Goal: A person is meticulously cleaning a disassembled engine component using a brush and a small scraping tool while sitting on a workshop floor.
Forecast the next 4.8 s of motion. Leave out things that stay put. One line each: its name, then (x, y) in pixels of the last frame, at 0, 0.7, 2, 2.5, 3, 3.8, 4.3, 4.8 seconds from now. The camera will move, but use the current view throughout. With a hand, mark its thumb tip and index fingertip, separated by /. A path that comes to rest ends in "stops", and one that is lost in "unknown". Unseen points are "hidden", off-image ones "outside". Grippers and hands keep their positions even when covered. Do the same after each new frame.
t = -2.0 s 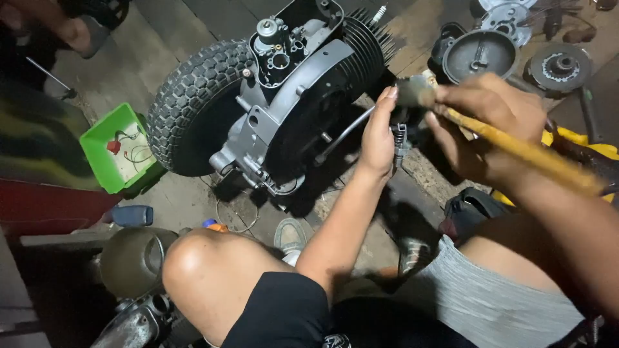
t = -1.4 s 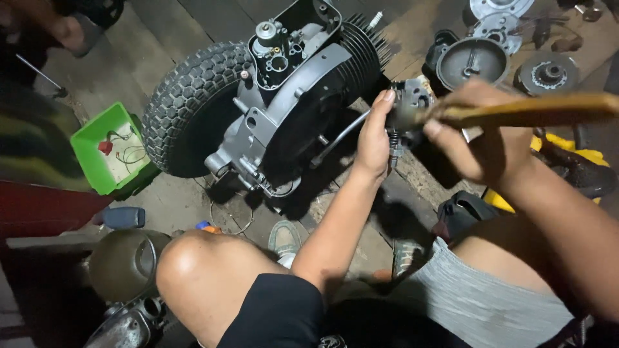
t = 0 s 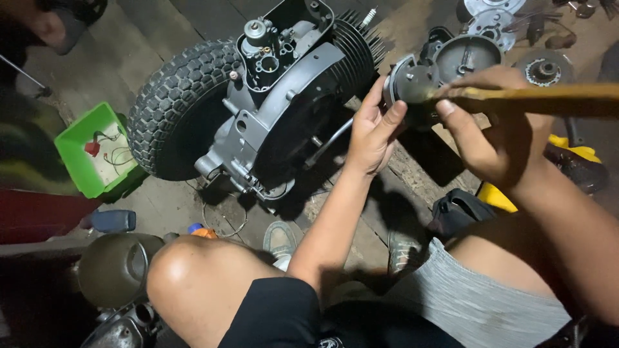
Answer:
grey metal gear selector housing: (412, 89) (398, 122) (399, 97) (397, 98) (395, 102) (398, 104) (409, 113) (422, 111)
wooden-handled paintbrush: (513, 102) (500, 69) (520, 112) (525, 115) (537, 112) (538, 96) (550, 102) (556, 109)
left hand: (401, 103)/(403, 77) (382, 98)/(400, 94) (378, 87)/(388, 59) (381, 96)/(387, 56) (378, 97)/(384, 61) (381, 113)/(388, 59) (418, 131)/(412, 79) (434, 133)/(426, 79)
right hand: (443, 102)/(456, 86) (434, 93)/(439, 89) (436, 115)/(447, 96) (442, 110)/(448, 91) (451, 106)/(458, 92) (452, 104)/(461, 90) (487, 93)/(491, 84) (489, 105)/(501, 94)

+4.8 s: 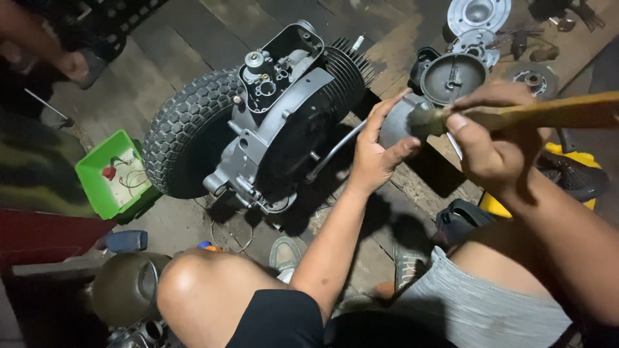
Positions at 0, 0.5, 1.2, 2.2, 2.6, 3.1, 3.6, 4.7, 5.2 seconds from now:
grey metal gear selector housing: (403, 124) (405, 125) (402, 129) (398, 130) (398, 125) (396, 127) (393, 129) (384, 127) (384, 125)
wooden-handled paintbrush: (517, 116) (541, 113) (526, 129) (515, 143) (516, 146) (508, 147) (498, 155) (516, 118) (503, 129)
left hand: (414, 143)/(405, 96) (419, 148)/(410, 96) (416, 142)/(411, 95) (409, 147)/(408, 97) (401, 141)/(401, 96) (402, 142)/(401, 97) (397, 141)/(401, 97) (357, 112)/(386, 105) (365, 118)/(395, 94)
right hand: (460, 115)/(469, 105) (477, 100)/(491, 88) (456, 113)/(454, 113) (459, 132)/(466, 122) (458, 106)/(464, 98) (445, 118)/(456, 109) (439, 123)/(447, 113) (450, 102)/(455, 82) (427, 132)/(423, 122)

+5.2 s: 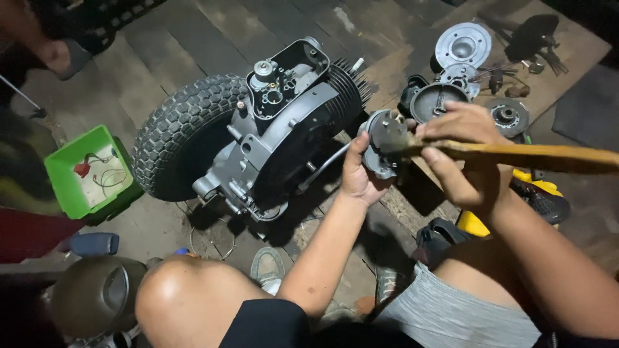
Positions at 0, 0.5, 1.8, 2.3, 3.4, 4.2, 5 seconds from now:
wooden-handled paintbrush: (498, 154) (492, 157) (501, 115) (458, 143) (480, 139) (446, 156) (458, 133)
left hand: (368, 134)/(397, 114) (369, 132)/(394, 121) (379, 141)/(388, 123) (359, 124)/(388, 124) (363, 122)/(393, 131) (359, 120)/(378, 120) (363, 117)/(381, 126)
right hand: (430, 151)/(425, 141) (438, 130)/(438, 124) (450, 114)/(459, 103) (409, 131)/(415, 119) (417, 140)/(420, 127) (383, 162)/(381, 151) (405, 132)/(402, 118)

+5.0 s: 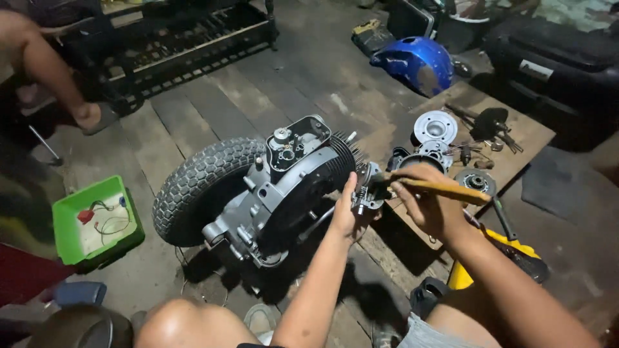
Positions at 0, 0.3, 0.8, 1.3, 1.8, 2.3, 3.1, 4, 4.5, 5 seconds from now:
grey metal gear selector housing: (368, 189) (368, 191) (363, 193) (368, 195) (356, 193) (361, 195) (361, 197) (366, 196) (363, 193) (359, 194)
wooden-handled paintbrush: (430, 187) (433, 183) (418, 187) (448, 189) (447, 203) (423, 206) (415, 194) (429, 178) (424, 176) (415, 171)
left hand: (358, 174)/(372, 183) (355, 173)/(373, 187) (353, 180)/(366, 186) (355, 177)/(378, 191) (343, 171)/(366, 177) (349, 178)/(367, 183) (357, 178)/(371, 175) (358, 179)/(372, 178) (354, 177)/(371, 175) (350, 176)/(367, 172)
right hand: (391, 184)/(388, 174) (394, 182)/(392, 174) (376, 195)/(378, 186) (407, 178)/(404, 178) (396, 200)/(395, 191) (384, 201)/(385, 195) (370, 200)/(369, 192) (383, 184)/(383, 180) (377, 181)/(379, 178) (369, 179)/(371, 180)

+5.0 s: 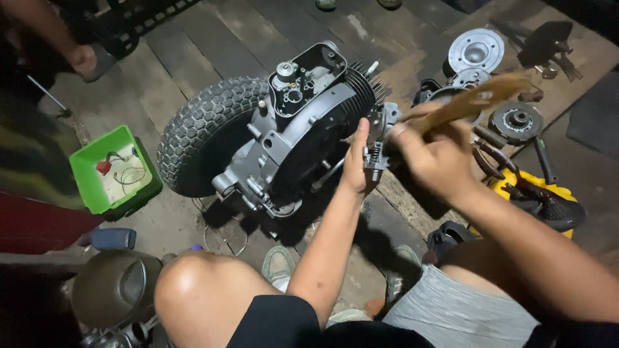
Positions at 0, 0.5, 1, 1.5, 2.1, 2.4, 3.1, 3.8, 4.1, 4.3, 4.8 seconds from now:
grey metal gear selector housing: (379, 139) (380, 139) (380, 139) (386, 138) (375, 136) (379, 138) (381, 133) (370, 133) (372, 135) (377, 137) (391, 158)
wooden-handled paintbrush: (453, 110) (455, 105) (456, 111) (487, 102) (482, 162) (482, 167) (484, 155) (501, 137) (500, 138) (497, 139) (433, 131)
left hand: (369, 118)/(389, 112) (375, 118)/(392, 110) (368, 120)/(385, 112) (366, 120)/(394, 121) (357, 114)/(380, 115) (355, 120)/(389, 124) (364, 124)/(381, 117) (350, 128)/(354, 111) (339, 129)/(358, 113) (345, 126)/(374, 117) (364, 116)/(405, 130)
right hand: (392, 122)/(394, 123) (398, 119)/(400, 117) (395, 122)/(395, 122) (428, 116)/(430, 110) (408, 156)/(410, 147) (409, 162)/(401, 153) (426, 154)/(431, 139) (441, 121)/(446, 114) (448, 119)/(459, 109) (449, 118)/(447, 109) (409, 186)/(393, 130)

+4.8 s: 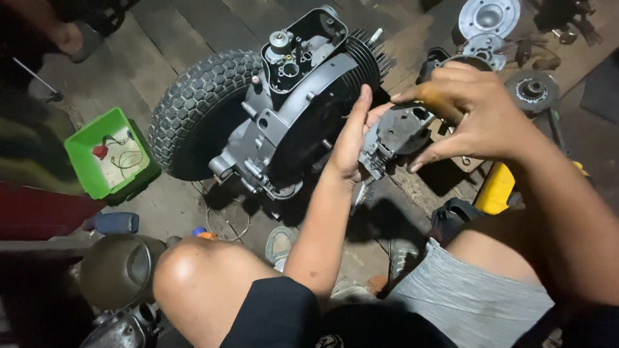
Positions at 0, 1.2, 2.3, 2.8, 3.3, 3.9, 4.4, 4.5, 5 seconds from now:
grey metal gear selector housing: (397, 135) (409, 155) (379, 127) (377, 128) (398, 137) (388, 130) (390, 126) (382, 124) (376, 127)
wooden-handled paintbrush: (443, 104) (442, 124) (444, 116) (492, 123) (504, 100) (505, 103) (517, 91) (519, 97) (423, 119)
left hand: (367, 89)/(412, 103) (404, 105)/(437, 131) (368, 161)/(374, 98) (362, 142)/(374, 103) (385, 154)/(397, 112) (374, 145)/(384, 105) (374, 140)/(384, 102) (368, 131)/(375, 99) (353, 127)/(367, 102)
right hand: (416, 166)/(399, 104) (435, 181)/(404, 131) (402, 161)/(412, 112) (519, 102)/(488, 101) (473, 95)/(458, 108) (453, 100)/(431, 123) (540, 61)/(512, 70) (500, 82)/(478, 90) (381, 167)/(387, 104)

